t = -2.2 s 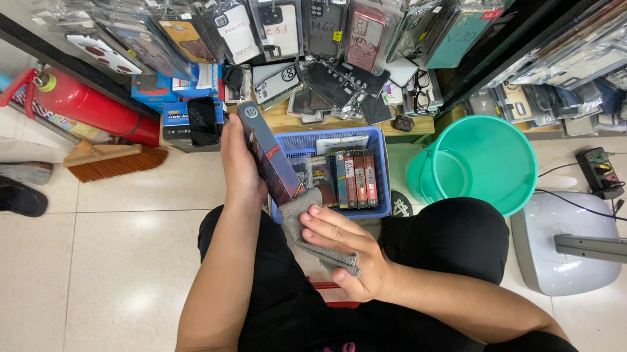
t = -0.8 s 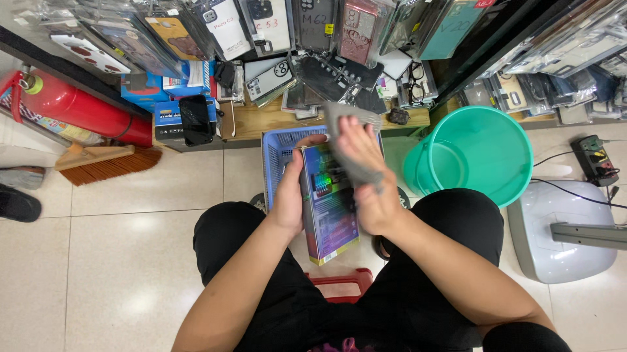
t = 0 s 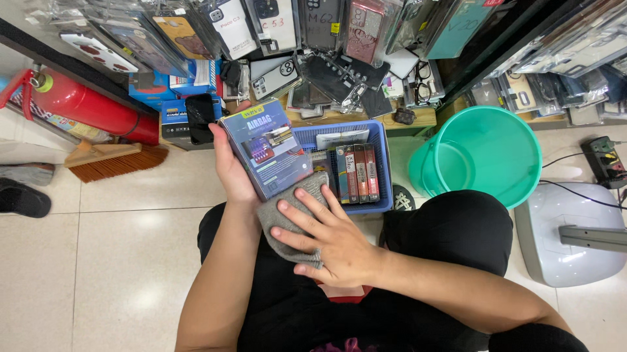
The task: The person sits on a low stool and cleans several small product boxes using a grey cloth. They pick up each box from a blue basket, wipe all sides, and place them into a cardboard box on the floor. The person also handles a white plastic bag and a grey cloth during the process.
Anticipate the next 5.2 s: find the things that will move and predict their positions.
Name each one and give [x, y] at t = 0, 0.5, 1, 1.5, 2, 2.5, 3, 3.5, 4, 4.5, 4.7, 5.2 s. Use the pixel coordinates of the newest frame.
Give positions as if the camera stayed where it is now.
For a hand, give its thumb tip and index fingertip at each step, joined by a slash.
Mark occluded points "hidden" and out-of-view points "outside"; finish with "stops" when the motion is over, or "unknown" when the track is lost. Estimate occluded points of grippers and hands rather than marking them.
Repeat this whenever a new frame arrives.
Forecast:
colorful screen protector box: [268, 154] [331, 213] [330, 219] [265, 146] [239, 145] [255, 144] [267, 153] [255, 143] [265, 154] [275, 155] [272, 158] [278, 149]
grey cloth: [292, 220] [318, 146] [314, 167] [289, 206] [330, 184] [316, 206] [324, 204] [349, 179] [329, 170] [340, 162] [346, 162] [299, 207]
left hand: [214, 126]/[250, 104] [293, 143]/[332, 139] [285, 144]/[312, 131] [209, 121]/[242, 102] [167, 156]/[174, 114] [199, 194]/[184, 135] [220, 208]/[199, 149] [189, 140]/[214, 123] [217, 143]/[236, 131] [221, 138]/[245, 125] [210, 141]/[244, 123] [224, 131]/[267, 99]
right hand: [297, 270]/[274, 233] [322, 165]/[311, 120] [314, 206]/[295, 147] [289, 250]/[264, 215] [353, 155]/[326, 156] [338, 181]/[315, 178] [341, 178]/[319, 176] [363, 212]/[332, 164] [322, 218]/[325, 160] [334, 202]/[337, 150] [345, 170]/[343, 139] [299, 264]/[276, 221]

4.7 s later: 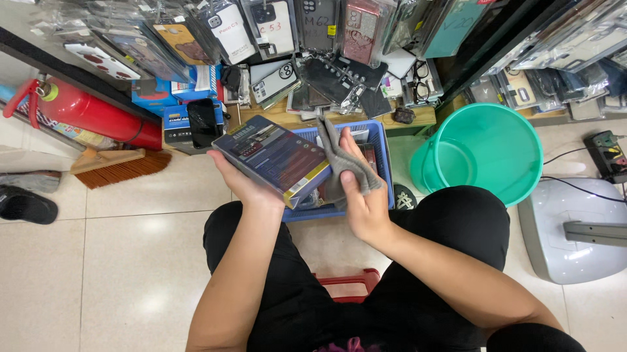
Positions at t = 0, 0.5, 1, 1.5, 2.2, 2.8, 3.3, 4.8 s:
colorful screen protector box: [272, 159] [277, 150] [326, 226] [324, 177] [309, 177] [326, 181] [305, 181] [333, 209]
grey cloth: [345, 161] [300, 206] [333, 161] [363, 167] [336, 187] [365, 166] [348, 164] [348, 154]
left hand: [211, 144]/[245, 126] [224, 133]/[266, 102] [303, 162]/[328, 148] [343, 208]/[311, 130] [349, 216]/[291, 127] [307, 206]/[322, 149] [253, 142]/[282, 123] [328, 151]/[314, 135]
right hand: [344, 170]/[342, 139] [300, 262]/[277, 221] [321, 208]/[313, 161] [394, 221]/[346, 167] [363, 247]/[329, 197] [386, 142]/[380, 154] [342, 166]/[320, 154] [347, 186]/[338, 144]

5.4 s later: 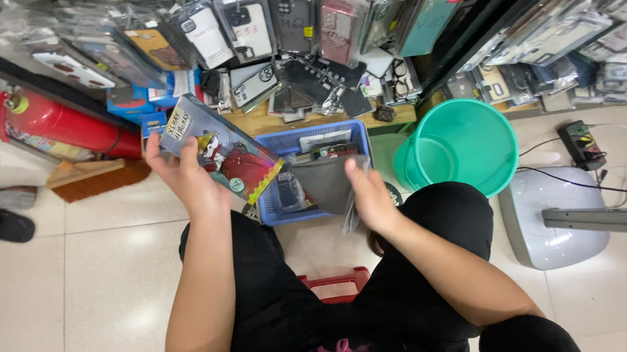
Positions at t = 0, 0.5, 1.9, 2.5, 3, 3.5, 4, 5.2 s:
colorful screen protector box: [219, 149] [273, 178] [300, 180] [283, 196] [282, 194] [287, 175] [292, 167] [302, 144]
grey cloth: [328, 186] [465, 140] [421, 153] [412, 151] stops
left hand: [193, 135]/[152, 132] [245, 151]/[242, 126] [259, 159]/[265, 123] [264, 171]/[273, 129] [270, 180]/[270, 137] [293, 172]/[291, 135] [322, 180]/[325, 119] [321, 172]/[288, 103]
right hand: [341, 164]/[343, 179] [484, 125]/[484, 122] [433, 155]/[433, 143] [431, 166]/[429, 161] [406, 114]/[399, 106] [322, 149]/[310, 129] [331, 152]/[320, 131] [332, 162]/[323, 139]

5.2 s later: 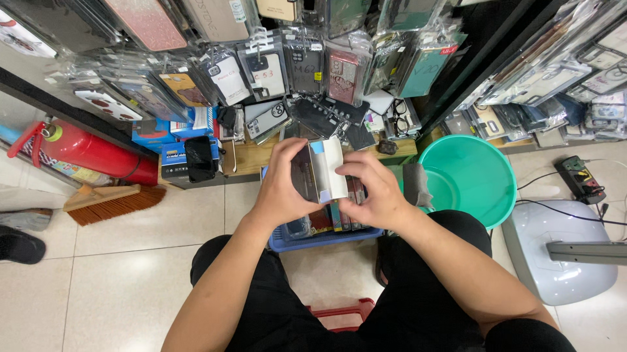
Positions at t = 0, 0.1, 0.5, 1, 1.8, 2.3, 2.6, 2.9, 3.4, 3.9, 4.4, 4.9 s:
colorful screen protector box: [318, 174] [320, 180] [319, 181] [321, 177] [321, 164] [304, 160] [313, 171] [310, 196] [319, 210] [317, 219] stops
white translucent sleeve: hidden hidden hidden hidden hidden hidden [357, 131] [381, 121] [365, 141] [352, 160] [327, 168] [341, 148]
left hand: [332, 200]/[305, 138] [337, 199]/[307, 147] [342, 193]/[305, 150] [340, 186]/[314, 155] [328, 170]/[322, 151] [336, 168]/[338, 144] [334, 184]/[312, 134] [327, 164]/[298, 156] [327, 195]/[297, 189] [317, 151]/[321, 160] [322, 175]/[329, 171] [298, 158]/[304, 153]
right hand: [343, 192]/[335, 170] [335, 209]/[342, 182] [344, 196]/[328, 193] [335, 205]/[335, 205] [336, 186]/[330, 178] [346, 174]/[340, 178] [399, 124]/[400, 128] [426, 110]/[427, 112] [404, 119]/[406, 125] [379, 129]/[377, 130] [334, 169]/[336, 156] [343, 156]/[341, 153]

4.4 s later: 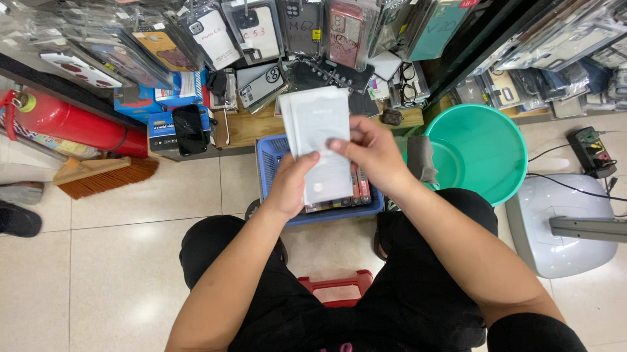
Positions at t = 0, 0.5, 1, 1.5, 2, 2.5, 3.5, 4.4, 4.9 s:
white translucent sleeve: [324, 144] [341, 120] [334, 163] [343, 160] [343, 174] [345, 173] [337, 162] stops
white translucent sleeve: [290, 125] [287, 131] [322, 130] [304, 146] [302, 161] [303, 160] [306, 161] [294, 172] [352, 230]
black and red tempered glass screen protector: hidden hidden hidden hidden hidden hidden hidden [278, 107] [363, 163]
left hand: [318, 151]/[326, 146] [291, 133]/[298, 127] [316, 142]/[314, 127] [310, 149]/[299, 133] [311, 155]/[299, 139] [314, 158]/[305, 143] [297, 131]/[311, 120] [265, 149]/[321, 141] [339, 193]/[388, 205]
right hand: [332, 146]/[335, 130] [342, 130]/[340, 126] [333, 140]/[328, 137] [359, 156]/[352, 151] [334, 181]/[357, 164] [340, 181]/[361, 171] [314, 160]/[312, 161] [315, 211]/[311, 214] [384, 149]/[333, 138]

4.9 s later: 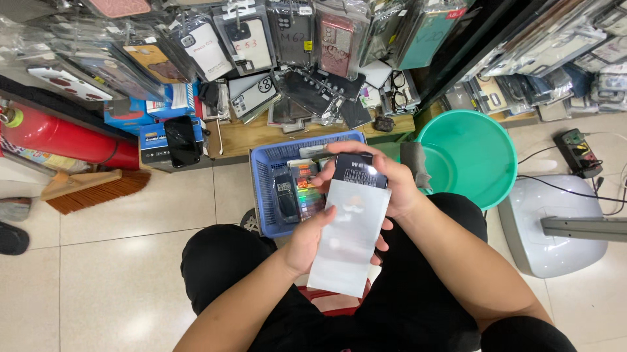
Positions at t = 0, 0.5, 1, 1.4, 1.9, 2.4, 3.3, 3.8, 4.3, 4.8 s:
white translucent sleeve: [349, 238] [347, 251] [326, 276] [315, 265] [297, 253] [268, 248] [289, 256] [301, 266] [311, 267] [297, 258]
black and red tempered glass screen protector: [359, 171] [378, 163] [331, 215] [319, 208] [293, 192] [275, 185] [287, 190] [304, 206] [310, 205] [296, 196]
left hand: [335, 202]/[383, 212] [329, 203]/[385, 216] [308, 188]/[350, 190] [294, 181]/[329, 178] [264, 170]/[298, 153] [237, 163]/[292, 153] [253, 163]/[299, 161] [275, 174]/[319, 167] [284, 184]/[323, 175] [255, 170]/[305, 159]
right hand: [379, 157]/[328, 147] [432, 103]/[378, 100] [353, 144]/[316, 155] [354, 171]/[325, 136] [311, 244]/[285, 200] [301, 278]/[269, 241] [305, 283]/[269, 246] [318, 241]/[288, 202] [334, 223]/[310, 164] [306, 256]/[276, 219]

